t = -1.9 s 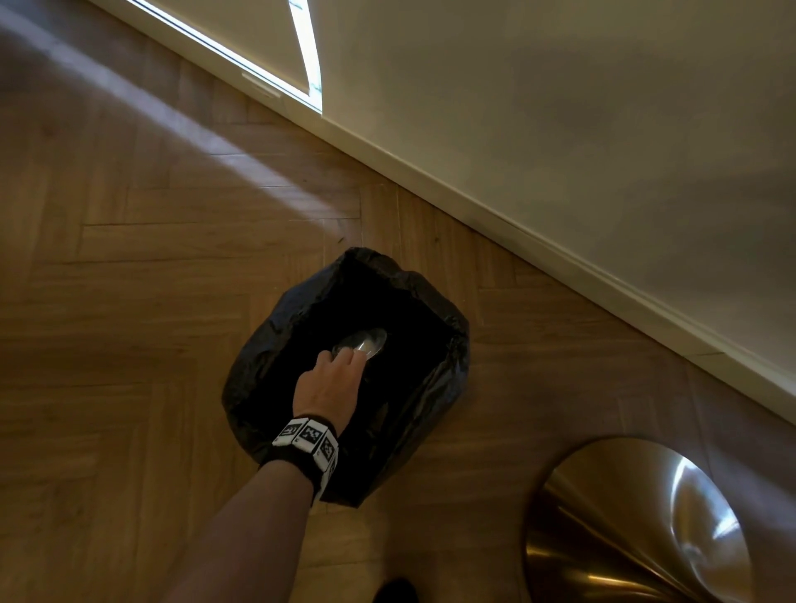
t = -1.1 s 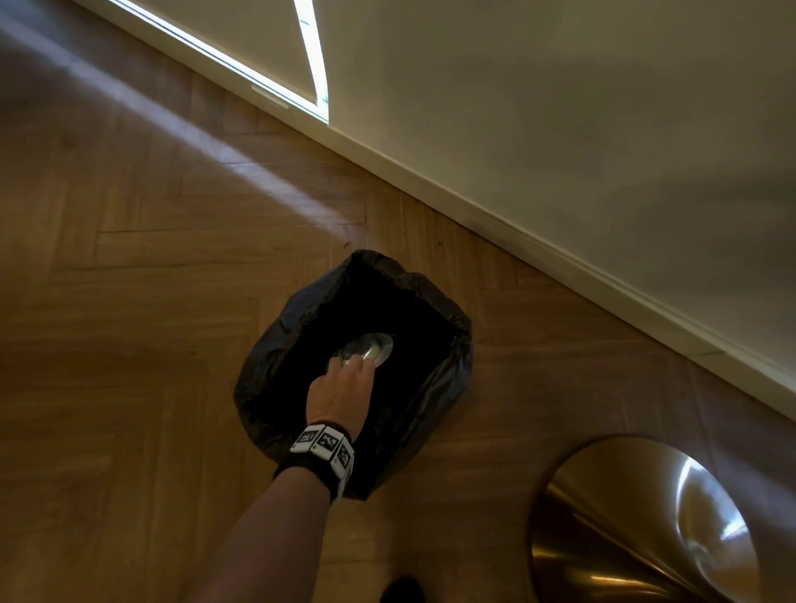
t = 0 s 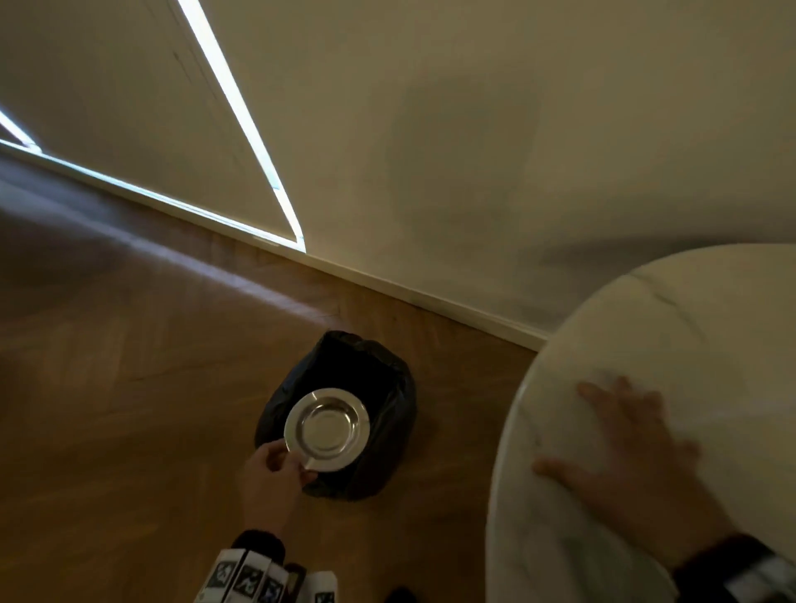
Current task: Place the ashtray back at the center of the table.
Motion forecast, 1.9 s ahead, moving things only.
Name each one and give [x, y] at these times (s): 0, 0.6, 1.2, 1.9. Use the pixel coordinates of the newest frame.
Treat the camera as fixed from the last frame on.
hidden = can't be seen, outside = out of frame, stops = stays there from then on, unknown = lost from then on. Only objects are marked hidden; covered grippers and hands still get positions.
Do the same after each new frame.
round metal ashtray: hidden [365, 446] [699, 516] [716, 504]

